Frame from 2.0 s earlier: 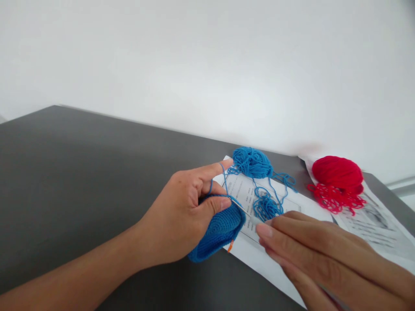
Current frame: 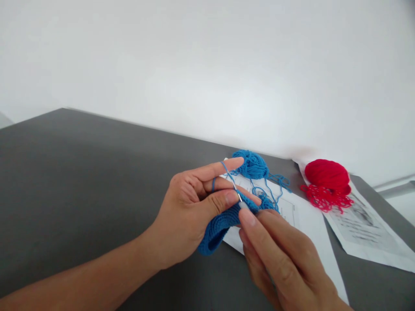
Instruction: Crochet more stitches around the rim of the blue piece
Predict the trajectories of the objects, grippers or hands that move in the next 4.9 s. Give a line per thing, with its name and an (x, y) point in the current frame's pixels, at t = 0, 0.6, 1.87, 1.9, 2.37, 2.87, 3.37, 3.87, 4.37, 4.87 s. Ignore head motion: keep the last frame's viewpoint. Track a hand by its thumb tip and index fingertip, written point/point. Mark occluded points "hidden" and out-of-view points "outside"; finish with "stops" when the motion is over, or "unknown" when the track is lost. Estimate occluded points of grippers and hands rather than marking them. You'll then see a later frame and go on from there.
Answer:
blue crocheted piece with orange stitch marker: (220, 225) (217, 223) (205, 230) (204, 230) (201, 232) (216, 228) (224, 238) (223, 243) (220, 242) (221, 229)
grey-handled crochet hook: (245, 208) (277, 225) hidden hidden (295, 233) (266, 202) (264, 202) (269, 207) (283, 216) (281, 219)
left hand: (250, 190)/(247, 161) (241, 208)/(241, 167) (234, 209)/(241, 190) (234, 208)/(241, 191) (230, 211)/(239, 201) (241, 207)/(246, 192) (256, 218)/(245, 192) (252, 219)/(244, 187) (248, 222)/(237, 187) (232, 208)/(234, 184)
right hand: (248, 238)/(237, 219) (262, 224)/(252, 206) unknown

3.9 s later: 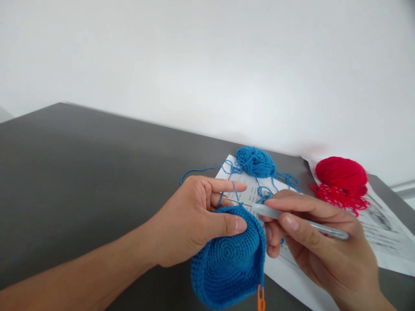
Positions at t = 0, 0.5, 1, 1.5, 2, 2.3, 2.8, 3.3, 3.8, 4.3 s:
blue crocheted piece with orange stitch marker: (229, 257) (225, 253) (226, 236) (230, 231) (229, 227) (226, 225) (223, 222) (218, 219) (229, 222) (229, 224)
grey-handled crochet hook: (287, 218) (305, 231) (302, 233) (272, 234) (279, 234) (267, 238) (262, 218) (264, 223) (285, 223) (280, 239)
left hand: (264, 231)/(252, 189) (259, 234)/(244, 189) (239, 213)/(240, 184) (238, 201)/(236, 173) (250, 198)/(240, 176) (264, 200)/(245, 171) (253, 198)/(237, 168) (238, 194)/(235, 179) (238, 195)/(241, 179) (250, 190)/(240, 165)
right hand: (282, 220)/(273, 205) (286, 230)/(277, 216) (279, 224)/(266, 216) (257, 227)/(242, 215) (260, 224)/(246, 211) (255, 240)/(260, 220) (279, 245)/(267, 223) (287, 243)/(265, 231) (269, 211)/(264, 200) (256, 225)/(256, 211)

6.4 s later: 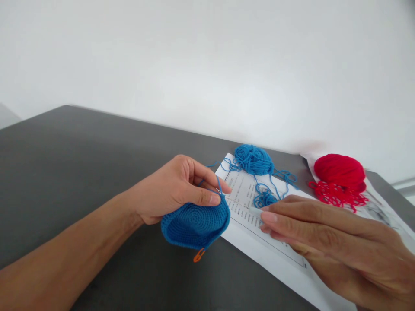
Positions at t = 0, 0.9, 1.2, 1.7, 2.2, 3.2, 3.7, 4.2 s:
blue crocheted piece with orange stitch marker: (196, 222) (196, 231) (199, 230) (222, 225) (223, 221) (227, 225) (230, 224) (231, 221)
grey-handled crochet hook: hidden (308, 234) (297, 210) (268, 197) (272, 197) (269, 204) (266, 205) (273, 206)
left hand: (229, 203)/(231, 202) (230, 211)/(230, 211) (232, 211)/(229, 208) (254, 210)/(236, 202) (250, 199)/(238, 195) (244, 201)/(245, 181) (246, 202)/(240, 179) (245, 194)/(235, 181)

